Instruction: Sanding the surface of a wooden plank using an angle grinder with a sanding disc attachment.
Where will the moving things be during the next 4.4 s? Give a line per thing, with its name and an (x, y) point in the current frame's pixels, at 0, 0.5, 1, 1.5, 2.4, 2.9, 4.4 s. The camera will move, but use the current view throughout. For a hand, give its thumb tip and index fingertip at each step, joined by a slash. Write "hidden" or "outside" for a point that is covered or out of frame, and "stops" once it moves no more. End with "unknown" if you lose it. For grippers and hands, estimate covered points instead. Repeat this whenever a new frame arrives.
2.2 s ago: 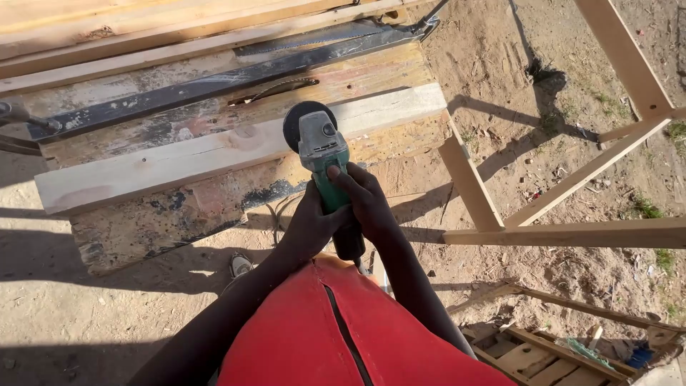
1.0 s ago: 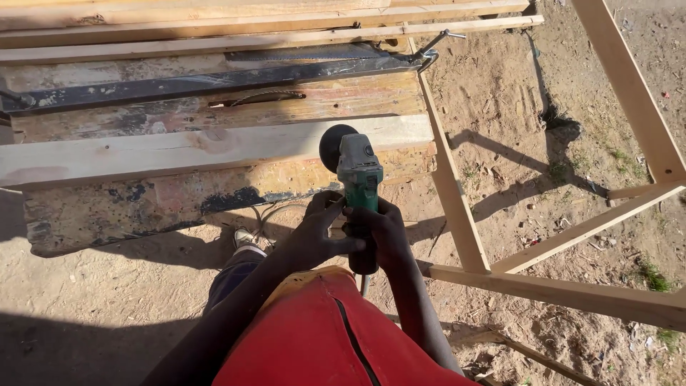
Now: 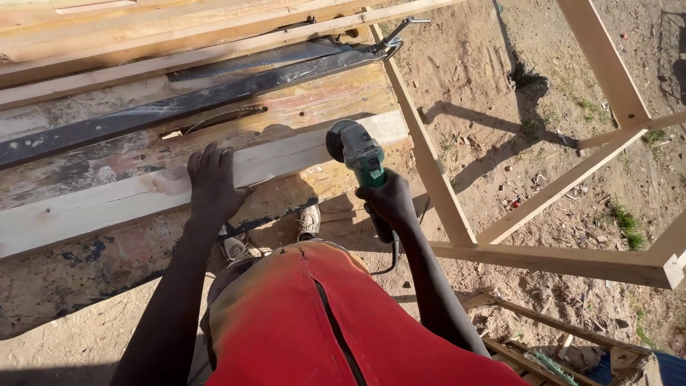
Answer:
green angle grinder with sanding disc: (368, 172) (381, 160) (409, 150) (367, 161) (421, 145) (407, 146) (401, 152)
pale wooden plank with a knot: (188, 186) (206, 184) (199, 185) (214, 180) (212, 183) (218, 181) (222, 183)
left hand: (250, 187)/(232, 154) (253, 190)/(238, 158) (251, 189)/(234, 149) (240, 197)/(197, 151) (233, 201)/(192, 160) (234, 202)/(194, 164) (236, 202)/(200, 171)
right hand: (353, 196)/(365, 188) (376, 183)/(386, 172) (395, 166)/(407, 164) (364, 182)/(375, 175) (414, 163)/(420, 157) (402, 165)/(410, 160) (393, 172)/(403, 166)

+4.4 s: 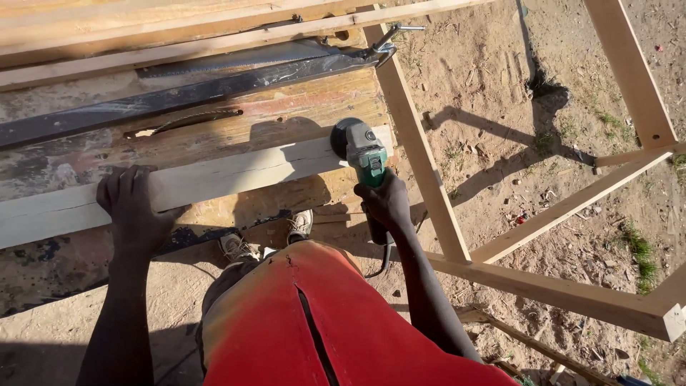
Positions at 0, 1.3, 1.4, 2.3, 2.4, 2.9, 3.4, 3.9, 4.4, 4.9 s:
green angle grinder with sanding disc: (370, 169) (364, 162) (379, 157) (344, 173) (313, 180) (378, 172) (411, 161) (417, 156) (382, 178) (259, 201)
pale wooden plank with a knot: (182, 186) (172, 185) (173, 183) (172, 186) (178, 185) (177, 183) (184, 182) (187, 180) (175, 185) (123, 194)
left hand: (190, 209)/(150, 174) (187, 208)/(148, 166) (186, 208)/(147, 165) (165, 211)/(135, 167) (170, 209)/(129, 162) (151, 219)/(120, 166) (157, 214)/(125, 172) (152, 220)/(126, 171) (148, 219)/(125, 170) (124, 222)/(60, 174)
right hand: (358, 191)/(373, 184) (353, 182)/(362, 176) (366, 176)/(374, 174) (335, 195)/(348, 188) (308, 205)/(323, 195) (367, 194)/(376, 186) (398, 177)/(408, 178) (403, 174)/(414, 172) (370, 201)/(381, 194) (257, 228)/(273, 212)

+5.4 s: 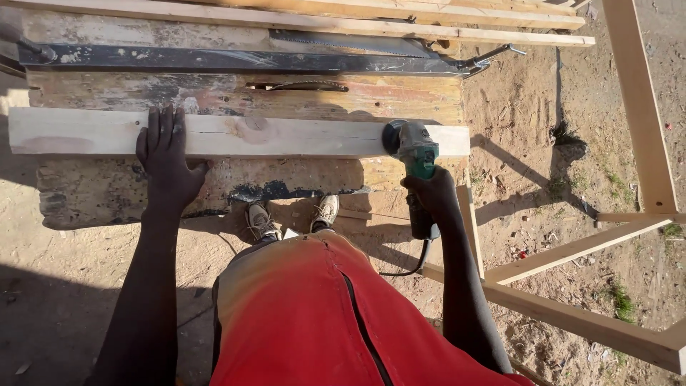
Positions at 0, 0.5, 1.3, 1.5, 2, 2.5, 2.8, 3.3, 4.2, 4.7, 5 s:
green angle grinder with sanding disc: (418, 166) (359, 170) (386, 156) (449, 153) (346, 159) (416, 156) (322, 154) (379, 157) (328, 165) (408, 168) (318, 170)
left hand: (211, 165)/(182, 111) (206, 170)/(179, 114) (219, 158)/(186, 112) (219, 161)/(186, 114) (199, 162)/(175, 110) (151, 159)/(138, 114) (156, 162)/(141, 105) (156, 159)/(139, 113) (152, 159)/(139, 112) (161, 159)/(140, 113) (157, 160)/(140, 114)
right hand: (398, 184)/(411, 183) (343, 190)/(362, 186) (378, 175)/(390, 169) (438, 169)/(445, 166) (340, 185)/(352, 173) (401, 173)/(409, 173) (310, 179)/(325, 172) (363, 177)/(370, 175) (306, 183)/(328, 185) (386, 181)/(399, 186) (307, 194)/(323, 186)

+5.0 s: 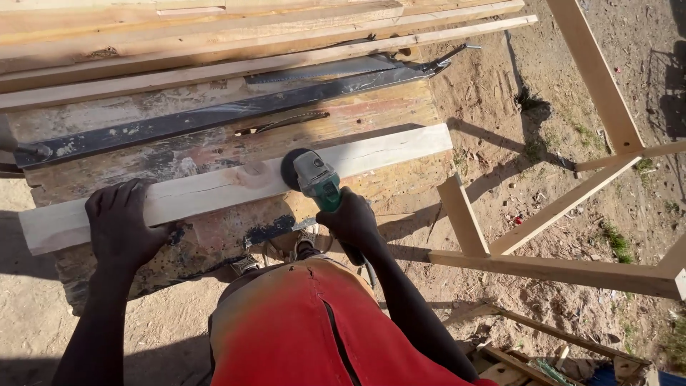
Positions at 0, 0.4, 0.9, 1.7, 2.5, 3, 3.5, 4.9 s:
green angle grinder with sanding disc: (326, 195) (434, 164) (367, 171) (318, 186) (286, 211) (350, 208) (354, 197) (392, 162)
left hand: (173, 222)/(148, 183) (185, 223)/(152, 183) (183, 221)/(154, 182) (170, 226)/(139, 178) (150, 230)/(110, 188) (155, 234)/(117, 192) stops
right hand: (322, 220)/(334, 209) (419, 178)/(429, 182) (364, 193)/(375, 185) (318, 213)/(329, 199) (278, 238)/(295, 226) (341, 233)/(354, 222) (346, 220)/(356, 212) (381, 183)/(386, 180)

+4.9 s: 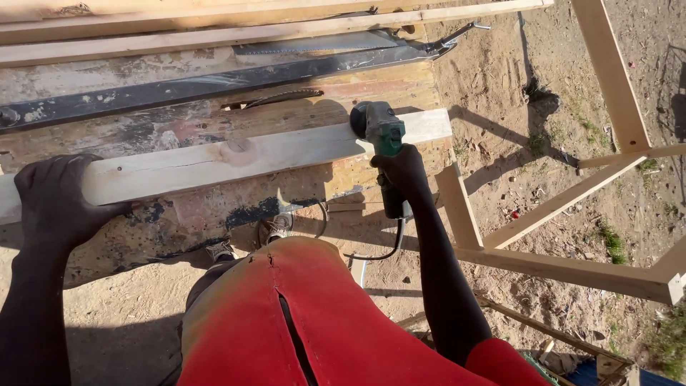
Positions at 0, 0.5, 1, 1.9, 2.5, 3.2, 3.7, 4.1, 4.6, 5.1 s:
green angle grinder with sanding disc: (386, 145) (281, 167) (397, 142) (344, 162) (300, 161) (235, 187) (236, 186) (235, 182) (265, 176) (251, 178)
pale wooden plank with a knot: (223, 162) (224, 162) (225, 160) (221, 158) (217, 160) (193, 164) (181, 167) (181, 167) (178, 168) (192, 165)
left hand: (135, 210)/(92, 165) (135, 208)/(91, 161) (130, 205)/(93, 164) (133, 207)/(87, 162) (8, 181)/outside outside outside outside outside outside
right hand: (373, 166)/(379, 164) (282, 197)/(294, 180) (385, 161)/(394, 162) (332, 185)/(341, 179) (291, 185)/(299, 182) (231, 216)/(242, 209) (211, 217)/(243, 207) (210, 211)/(243, 201) (243, 197)/(267, 198) (239, 204)/(250, 206)

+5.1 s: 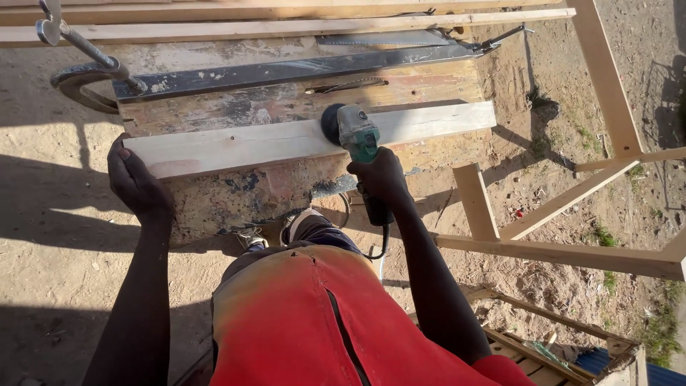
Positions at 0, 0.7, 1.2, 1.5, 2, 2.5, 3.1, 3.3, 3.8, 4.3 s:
green angle grinder with sanding disc: (362, 150) (359, 169) (436, 153) (376, 150) (436, 146) (405, 140) (316, 156) (300, 153) (323, 162) (347, 165)
pale wooden plank with a knot: (311, 137) (324, 138) (325, 137) (319, 139) (320, 139) (331, 136) (331, 132) (327, 134) (319, 135) (326, 141)
left hand: (120, 153)/(126, 133) (153, 149)/(155, 127) (153, 152)/(161, 136) (148, 153)/(151, 131) (134, 155)/(127, 141) (144, 150)/(152, 133) (114, 153)/(125, 131) (117, 162)/(123, 144) (117, 168)/(121, 149) (140, 186)/(136, 164)
right hand: (350, 173)/(358, 174) (356, 193)/(367, 182) (428, 172)/(432, 171) (375, 174)/(382, 168) (427, 165)/(435, 162) (398, 160)/(403, 157) (306, 180)/(326, 171) (286, 179)/(310, 171) (304, 186)/(327, 178) (326, 184)/(346, 180)

